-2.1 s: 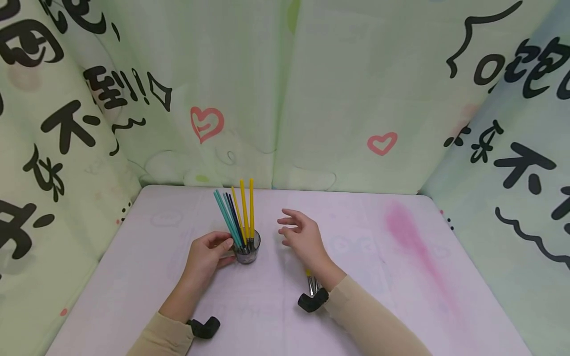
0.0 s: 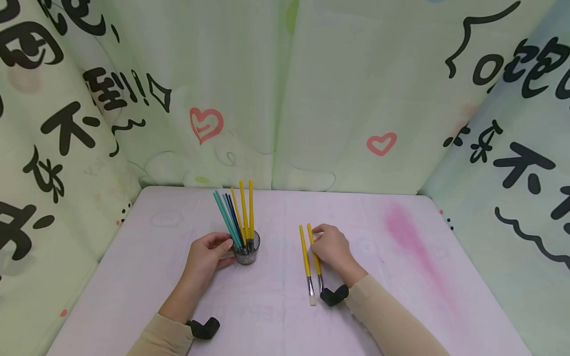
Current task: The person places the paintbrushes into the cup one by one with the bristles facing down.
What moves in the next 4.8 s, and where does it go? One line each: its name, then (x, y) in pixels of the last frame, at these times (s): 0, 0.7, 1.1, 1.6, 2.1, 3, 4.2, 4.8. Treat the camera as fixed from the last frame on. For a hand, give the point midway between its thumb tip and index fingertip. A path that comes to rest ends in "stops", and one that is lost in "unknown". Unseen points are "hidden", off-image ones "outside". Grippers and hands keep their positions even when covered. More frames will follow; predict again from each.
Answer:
yellow paintbrush: (317, 262) (313, 247) (304, 231) (287, 209) (265, 214) (253, 220) stops
right hand: (322, 238) (318, 224) (317, 205) (305, 190) (280, 194) (263, 201) (305, 217) (313, 233)

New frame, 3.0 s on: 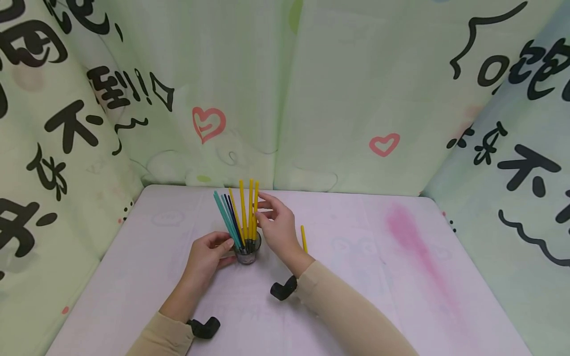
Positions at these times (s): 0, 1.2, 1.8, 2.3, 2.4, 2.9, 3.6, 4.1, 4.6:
yellow paintbrush with wide bristles: (305, 245) (305, 245) (305, 245) (307, 267) (307, 267) (309, 264) (299, 249) (290, 227) (282, 215)
right hand: (265, 201) (306, 217) (314, 234) (311, 241) (311, 240) (311, 238) (308, 216) (309, 200) (303, 193)

